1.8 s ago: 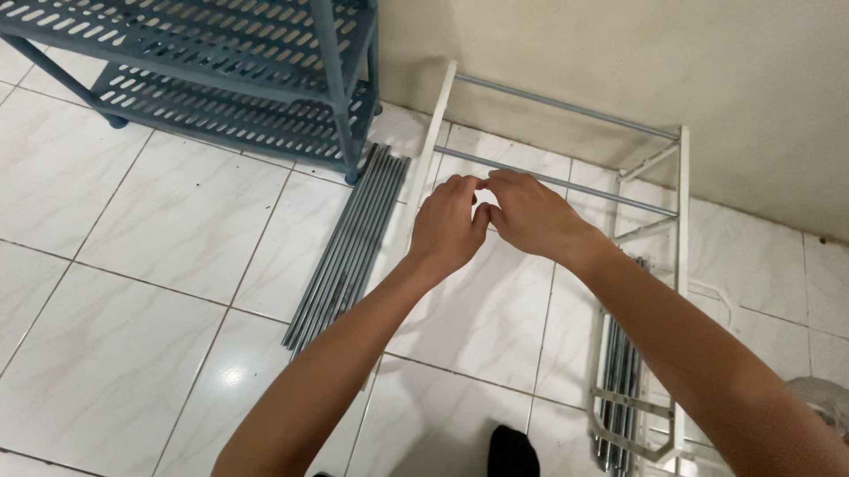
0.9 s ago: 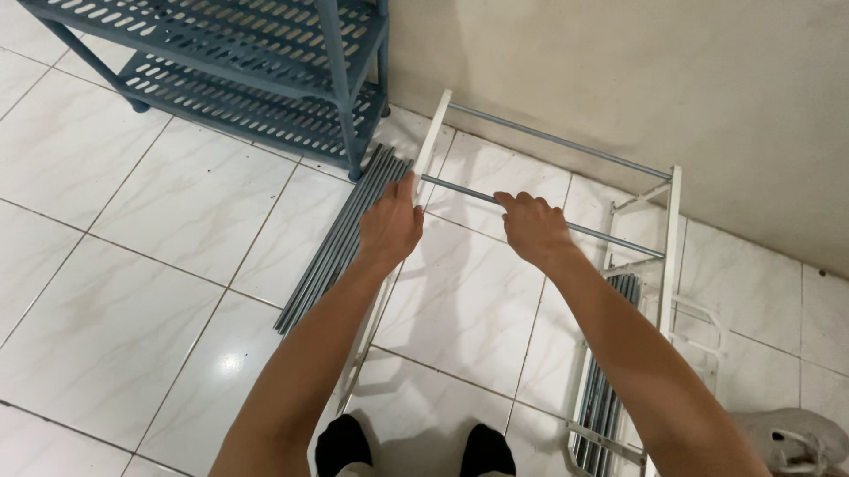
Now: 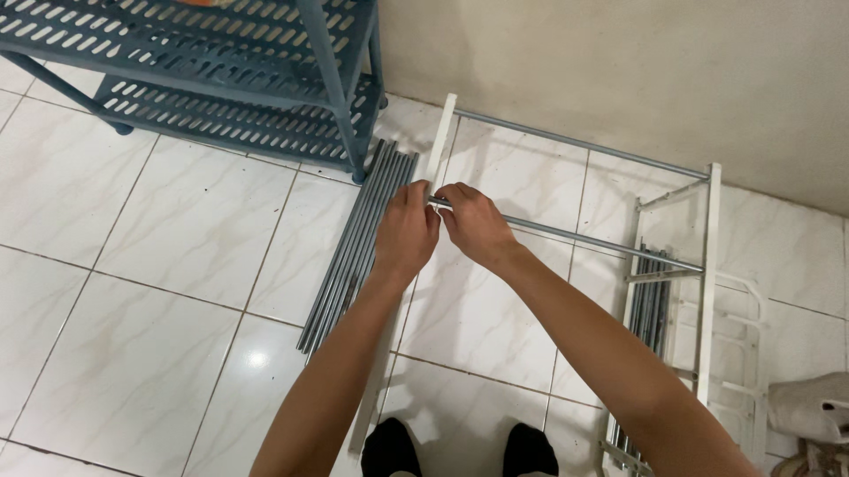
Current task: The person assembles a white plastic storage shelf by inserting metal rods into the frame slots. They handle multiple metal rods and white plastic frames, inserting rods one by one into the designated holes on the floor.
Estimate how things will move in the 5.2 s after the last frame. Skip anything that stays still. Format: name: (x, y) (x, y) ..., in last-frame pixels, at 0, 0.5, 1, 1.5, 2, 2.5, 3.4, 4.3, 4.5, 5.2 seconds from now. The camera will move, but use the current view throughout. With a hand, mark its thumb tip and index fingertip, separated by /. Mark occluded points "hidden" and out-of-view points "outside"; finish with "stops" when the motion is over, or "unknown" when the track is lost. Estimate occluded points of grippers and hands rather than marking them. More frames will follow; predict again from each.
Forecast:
gray metal rod: (565, 235) (561, 233) (565, 236) (562, 235) (561, 234) (563, 235) (560, 227) (551, 217) (551, 219) (540, 220)
white plastic ladder-shaped side frame: (667, 338) (667, 338) (667, 338) (667, 338) (667, 338) (667, 338) (667, 338) (694, 339) (705, 338) (701, 353)
left hand: (429, 211)/(424, 187) (426, 214)/(421, 186) (425, 214)/(417, 188) (422, 211)/(416, 183) (423, 210)/(418, 186) (423, 213)/(417, 186) (541, 224)/(557, 192) (640, 244)/(656, 237) (640, 242)/(651, 239) (651, 243)/(624, 243)
right hand: (444, 211)/(440, 197) (436, 206)/(432, 205) (433, 202)/(430, 207) (435, 212)/(434, 200) (435, 206)/(430, 201) (435, 208)/(433, 201) (576, 220)/(567, 201) (709, 274)/(729, 233) (721, 267)/(742, 221) (727, 279)/(745, 233)

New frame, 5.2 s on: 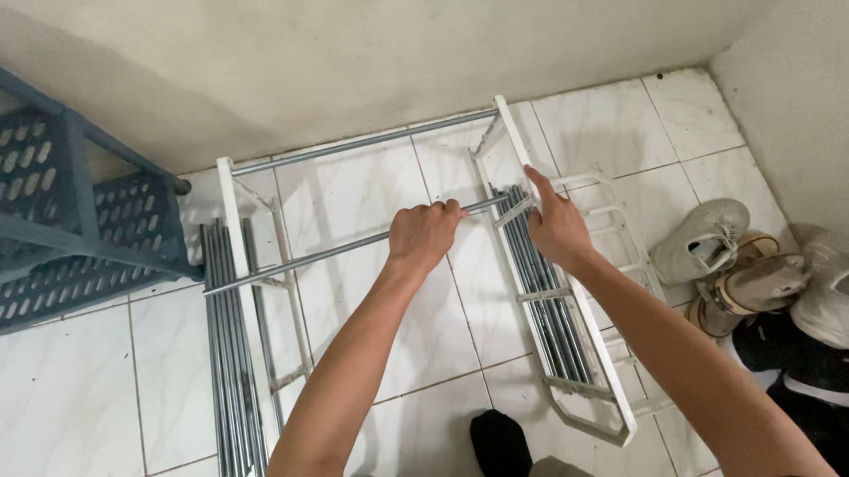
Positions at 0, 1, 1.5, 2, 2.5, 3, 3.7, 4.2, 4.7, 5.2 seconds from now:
gray metal rod: (356, 245) (284, 307) (231, 294) (142, 333) (187, 373) (194, 373) hidden hidden hidden hidden
gray metal rod: (365, 142) (365, 142) (365, 142) (365, 142) (365, 142) (365, 142) (365, 142) (365, 142) (365, 142) (370, 159)
white plastic ladder-shaped side frame: (269, 331) (269, 331) (269, 331) (269, 331) (269, 331) (269, 331) (269, 331) (269, 331) (269, 331) (272, 375)
white plastic ladder-shaped side frame: (553, 285) (513, 302) stops
left hand: (462, 214)/(442, 224) (331, 278)/(330, 249) (211, 336)/(202, 323) (155, 374)/(145, 356) (196, 387)/(186, 372) (201, 387)/(190, 370) (248, 298)/(217, 270) (252, 333)/(242, 307) (237, 288)/(230, 273) (214, 230)/(180, 197)
right hand: (537, 213)/(531, 165) (381, 195)/(373, 209) (294, 179)/(290, 194) (191, 344)/(185, 320) (195, 353)/(190, 333) (192, 355)/(191, 342) (269, 275)/(249, 274) (304, 249)/(289, 242) (254, 220)/(231, 199) (234, 208)/(212, 199)

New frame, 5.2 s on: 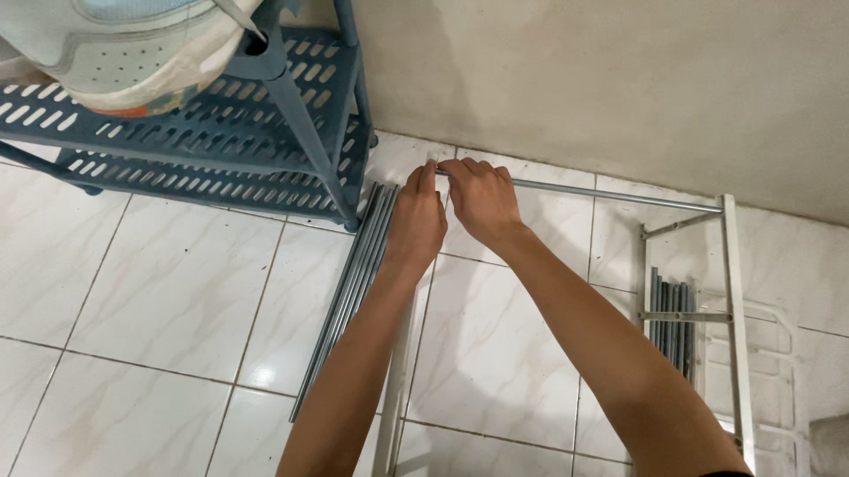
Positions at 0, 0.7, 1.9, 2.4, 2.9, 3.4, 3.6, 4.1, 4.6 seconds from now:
gray metal rod: (578, 191) (566, 233) (564, 244) (571, 247) (528, 233) (518, 233) (515, 233) (509, 241) (505, 247)
white plastic ladder-shaped side frame: (405, 344) (386, 379) (392, 392) (398, 348) stops
white plastic ladder-shaped side frame: (690, 371) (690, 371) (690, 371) (690, 371) (694, 453) (692, 440) (699, 435) (699, 437) (698, 446)
left hand: (437, 196)/(431, 156) (418, 226)/(413, 199) (431, 240)/(416, 203) (470, 246)/(463, 201) (603, 275)/(624, 248) (650, 280)/(681, 257) (654, 267)/(679, 251) (644, 261)/(661, 255) (653, 265)/(648, 266)
right hand: (457, 184)/(444, 168) (434, 225)/(430, 213) (442, 238)/(427, 221) (513, 258)/(494, 235) (675, 289)/(674, 252) (685, 285)/(713, 238) (700, 287)/(719, 234) (698, 294)/(712, 237) (697, 299)/(709, 242)

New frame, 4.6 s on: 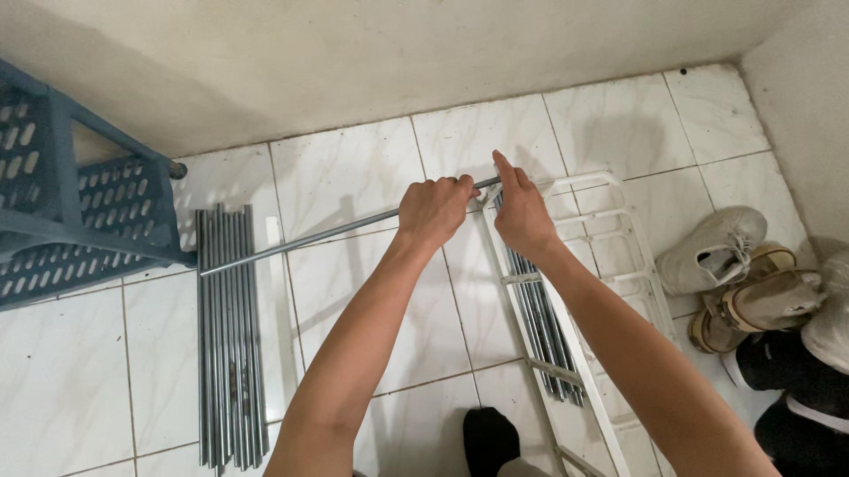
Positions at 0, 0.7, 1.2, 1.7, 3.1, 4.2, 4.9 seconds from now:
gray metal rod: (350, 227) (361, 220) (366, 228) (363, 227) (352, 242) (309, 237) (215, 323)
white plastic ladder-shaped side frame: (550, 341) (556, 339) (560, 341) (561, 341) (559, 353) (451, 381) (408, 359)
left hand: (462, 193)/(461, 196) (455, 198)/(435, 197) (452, 196)/(435, 210) (440, 202)/(423, 203) (392, 197)/(385, 214) (309, 242)/(313, 233) (221, 344)/(210, 340)
right hand: (514, 208)/(500, 152) (521, 197)/(509, 149) (520, 203)/(507, 152) (521, 202)/(508, 150) (509, 205)/(505, 169) (317, 228)/(319, 235) (245, 257)/(250, 260)

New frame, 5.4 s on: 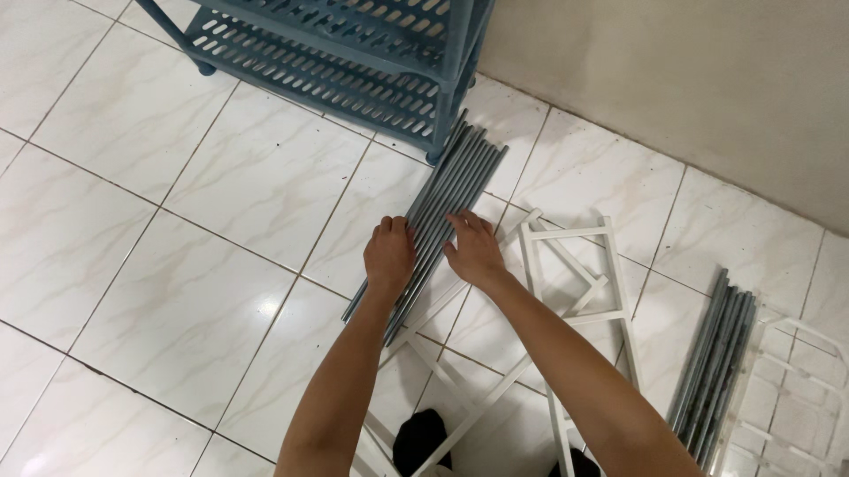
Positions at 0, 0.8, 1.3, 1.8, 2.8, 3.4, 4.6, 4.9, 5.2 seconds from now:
white plastic ladder-shaped side frame: (588, 364) (588, 364) (596, 381) (600, 381) (526, 308) (423, 213) (378, 170) stops
left hand: (411, 230)/(405, 228) (425, 238)/(421, 219) (565, 297)/(560, 283) (556, 320)/(573, 308) (474, 260)/(474, 242) (370, 201)/(362, 187) (441, 299)/(443, 283) (440, 290)/(456, 268) (456, 292)/(480, 272)
right hand: (448, 246)/(451, 216) (467, 252)/(469, 225) (608, 317)/(600, 296) (630, 349)/(633, 329) (566, 277)/(563, 262) (476, 267)/(477, 265) (482, 290)/(489, 270) (494, 305)/(497, 279) (520, 315)/(513, 283)

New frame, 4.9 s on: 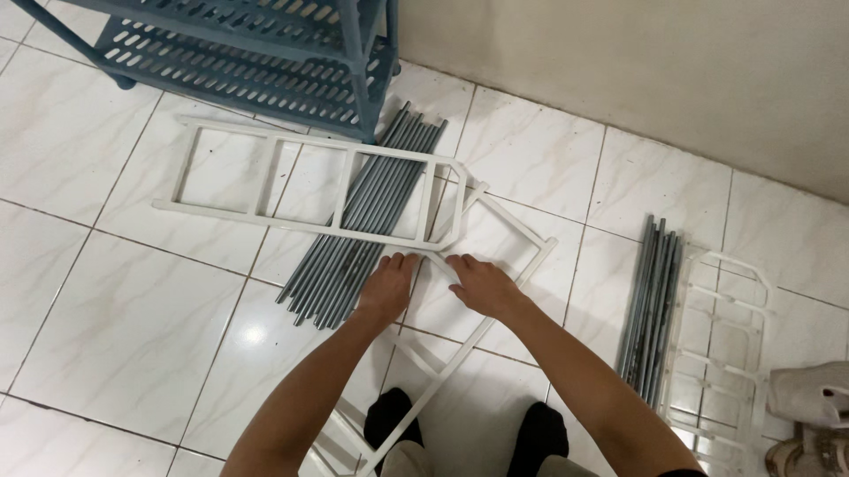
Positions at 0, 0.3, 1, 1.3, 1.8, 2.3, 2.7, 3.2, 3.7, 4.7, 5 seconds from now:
white plastic ladder-shaped side frame: (422, 338) (435, 339) (464, 233) (418, 201) (367, 204) (322, 189) (310, 186) (296, 183) (284, 180) stops
left hand: (400, 284)/(411, 259) (416, 283)/(435, 259) (439, 214)/(443, 185) (390, 218)/(380, 181) (327, 209)/(325, 178) (287, 190)/(287, 165) (290, 189)/(278, 161) (372, 207)/(368, 178) (487, 212)/(495, 200) (687, 323)/(690, 316) (689, 350)/(690, 348)
right hand: (453, 288)/(452, 262) (478, 292)/(468, 263) (525, 215)/(526, 187) (477, 200)/(490, 171) (409, 214)/(421, 179) (454, 213)/(484, 187) (443, 214)/(454, 200) (426, 214)/(439, 198) (521, 241)/(533, 218) (706, 381)/(705, 367) (677, 408)/(686, 401)

